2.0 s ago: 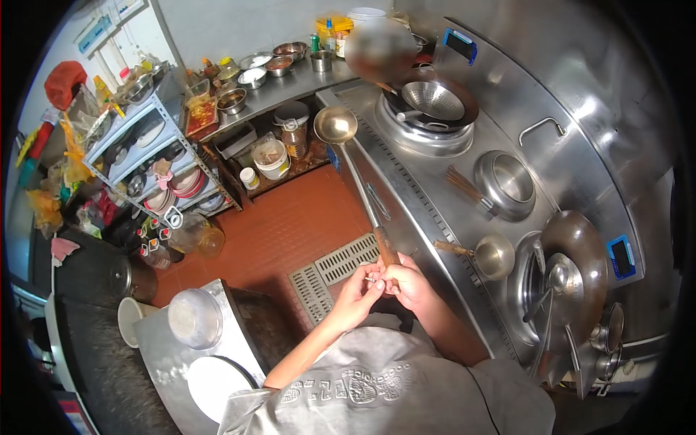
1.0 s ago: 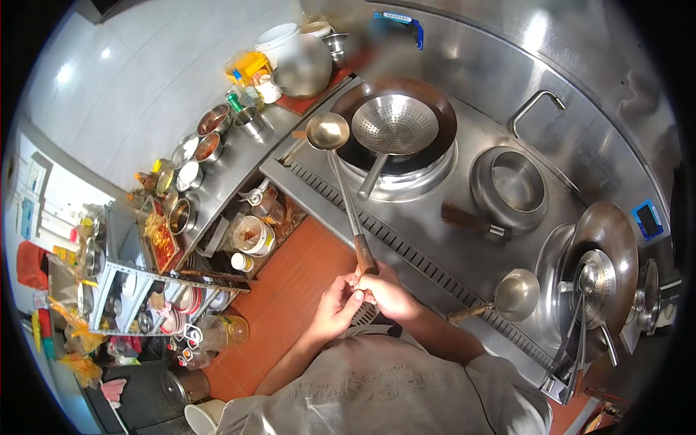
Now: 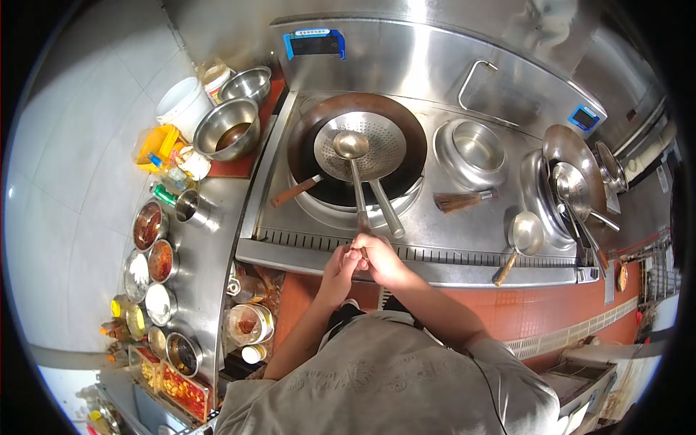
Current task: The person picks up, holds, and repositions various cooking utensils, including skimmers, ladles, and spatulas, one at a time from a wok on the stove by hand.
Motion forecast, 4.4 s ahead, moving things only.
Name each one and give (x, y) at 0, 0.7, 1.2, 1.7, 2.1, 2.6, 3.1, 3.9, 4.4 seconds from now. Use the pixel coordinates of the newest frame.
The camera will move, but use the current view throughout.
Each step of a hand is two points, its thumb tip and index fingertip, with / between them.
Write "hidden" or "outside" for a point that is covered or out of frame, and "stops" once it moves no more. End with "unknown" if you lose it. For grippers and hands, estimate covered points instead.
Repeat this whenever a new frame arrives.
ladle with wooden handle: (358, 187) (353, 187) (347, 178) stops
left hand: (354, 252)/(361, 254) (342, 257)/(349, 255) (378, 287)/(381, 284) (462, 326)/(466, 322) (519, 359)/(521, 355) (540, 375)/(541, 370) (571, 352)/(570, 350) (597, 283)/(595, 283) (595, 276)/(592, 276)
right hand: (357, 242)/(356, 245) (335, 240)/(334, 248) (368, 269)/(366, 260) (469, 315)/(465, 315) (530, 356)/(527, 356) (547, 378)/(545, 377) (569, 360)/(568, 359) (601, 293)/(601, 292) (606, 271)/(603, 273)

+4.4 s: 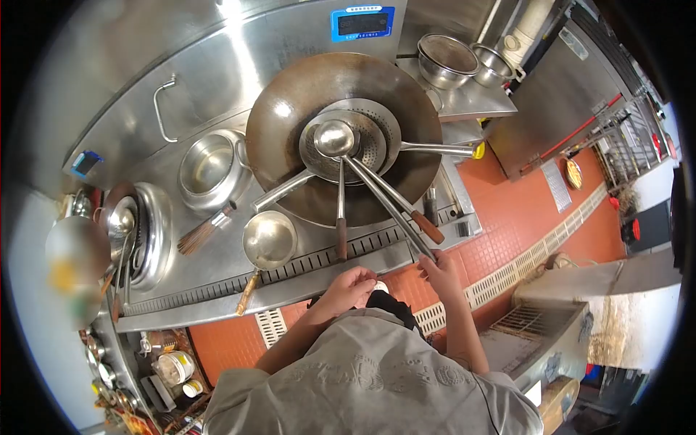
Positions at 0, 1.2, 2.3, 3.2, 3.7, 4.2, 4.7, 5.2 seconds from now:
all-steel ladle: (381, 196) (370, 199) (284, 206) (144, 339) (125, 305) (127, 261) stops
left hand: (373, 283)/(376, 279) (399, 298)/(398, 291) (299, 342)/(299, 330) (179, 400)/(176, 392) (140, 358)/(140, 350) (127, 318)/(128, 308) (115, 313)/(117, 310) (113, 317)/(115, 314)
right hand: (422, 256)/(422, 257) (397, 262)/(397, 259) (293, 322)/(295, 314) (169, 395)/(170, 393) (134, 352)/(136, 349) (122, 305)/(124, 302) (119, 301)/(122, 301) (124, 305)/(127, 305)

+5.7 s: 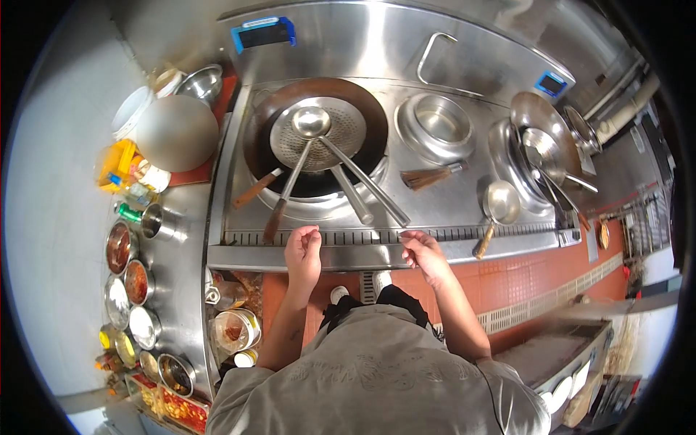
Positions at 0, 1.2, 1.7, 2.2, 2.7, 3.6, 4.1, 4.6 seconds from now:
left hand: (316, 234)/(315, 231) (543, 328)/(540, 329) (558, 325)/(556, 326) (583, 281)/(581, 280) (583, 236)/(580, 237) (579, 244)/(578, 245) (582, 248)/(580, 249) (575, 255)/(574, 255)
right hand: (405, 240)/(402, 238) (531, 338)/(530, 338) (549, 340)/(548, 340) (578, 297)/(576, 296) (580, 247)/(576, 249) (569, 215)/(566, 218) (577, 212)/(577, 216) (579, 217)/(578, 218)

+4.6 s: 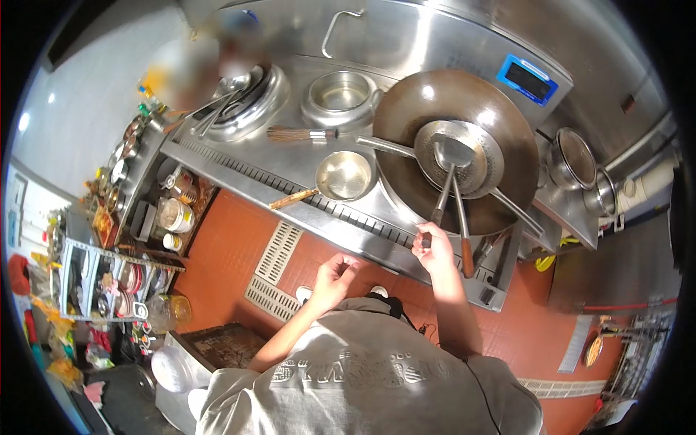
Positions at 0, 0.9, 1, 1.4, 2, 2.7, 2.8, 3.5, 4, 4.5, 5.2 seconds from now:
spatula with dark brown handle: (445, 191) (258, 140) (217, 158) (156, 206) (134, 193) (180, 105) (183, 101) (197, 94) (196, 98) (185, 100) (185, 102)
left hand: (356, 267)/(357, 267) (233, 248)/(236, 248) (211, 251)/(215, 252) (172, 262)/(177, 258) (150, 225)/(154, 222) (169, 150)/(176, 149) (172, 150)/(179, 149) (162, 148)/(168, 147) (160, 150)/(163, 148) (158, 156)/(162, 153) (169, 194)/(173, 193)
right hand: (422, 226)/(422, 229) (245, 220)/(248, 216) (214, 230)/(217, 227) (171, 256)/(174, 254) (149, 224)/(152, 225) (169, 147)/(172, 149) (171, 142)/(175, 144) (190, 117)/(190, 121) (197, 113)/(197, 117) (188, 111)/(193, 119) (194, 207)/(194, 208)

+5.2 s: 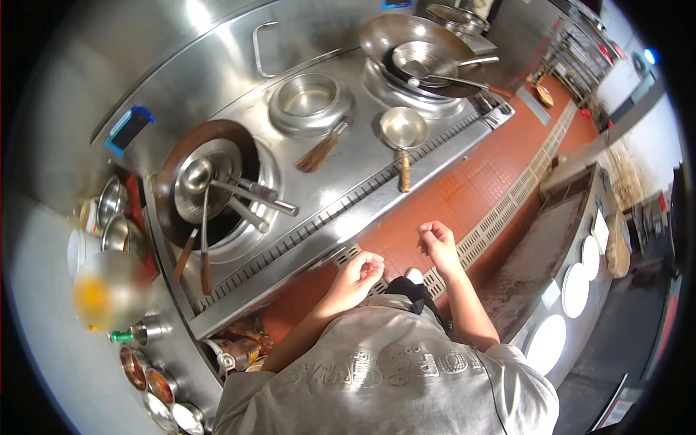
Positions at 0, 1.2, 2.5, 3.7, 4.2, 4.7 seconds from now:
spatula with orange wooden handle: (457, 79) (457, 79) (457, 79) (447, 92) (449, 88) (439, 73)
left hand: (380, 271)/(382, 264) (525, 221)/(523, 220) (507, 113)/(504, 114) (507, 111)/(503, 111) (507, 115)/(503, 115) (501, 127)/(496, 128)
right hand: (422, 229)/(420, 232) (528, 214)/(525, 217) (512, 106)/(513, 105) (500, 88)/(501, 91) (503, 90)/(505, 90) (506, 92)/(504, 89)

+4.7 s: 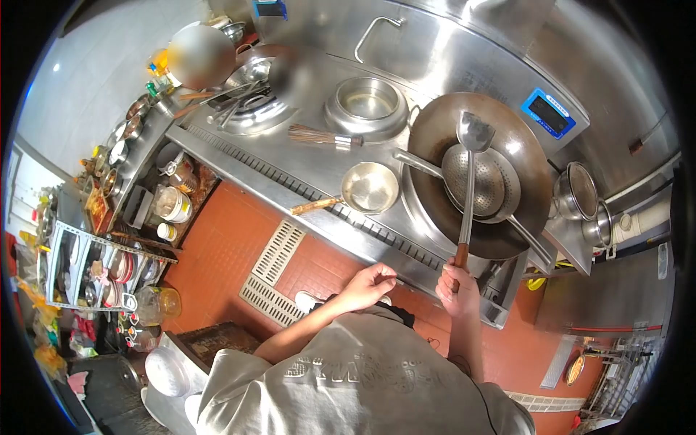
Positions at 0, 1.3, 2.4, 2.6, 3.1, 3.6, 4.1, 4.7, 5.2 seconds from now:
spatula with orange wooden handle: (470, 196) (182, 173) (204, 98) (208, 95) (216, 95) (220, 96) stops
left hand: (393, 283)/(394, 278) (193, 257)/(197, 254) (185, 136)/(193, 136) (186, 133)/(194, 133) (170, 125)/(175, 129) (176, 120)/(179, 127) (174, 123)/(183, 126) (175, 144)/(179, 146) (191, 188)/(200, 188)
right hand: (449, 268)/(452, 262) (183, 233)/(183, 229) (177, 131)/(176, 134) (174, 125)/(173, 128) (169, 122)/(169, 125) (175, 116)/(172, 120) (179, 114)/(176, 122) (178, 134)/(182, 138) (196, 172)/(202, 174)

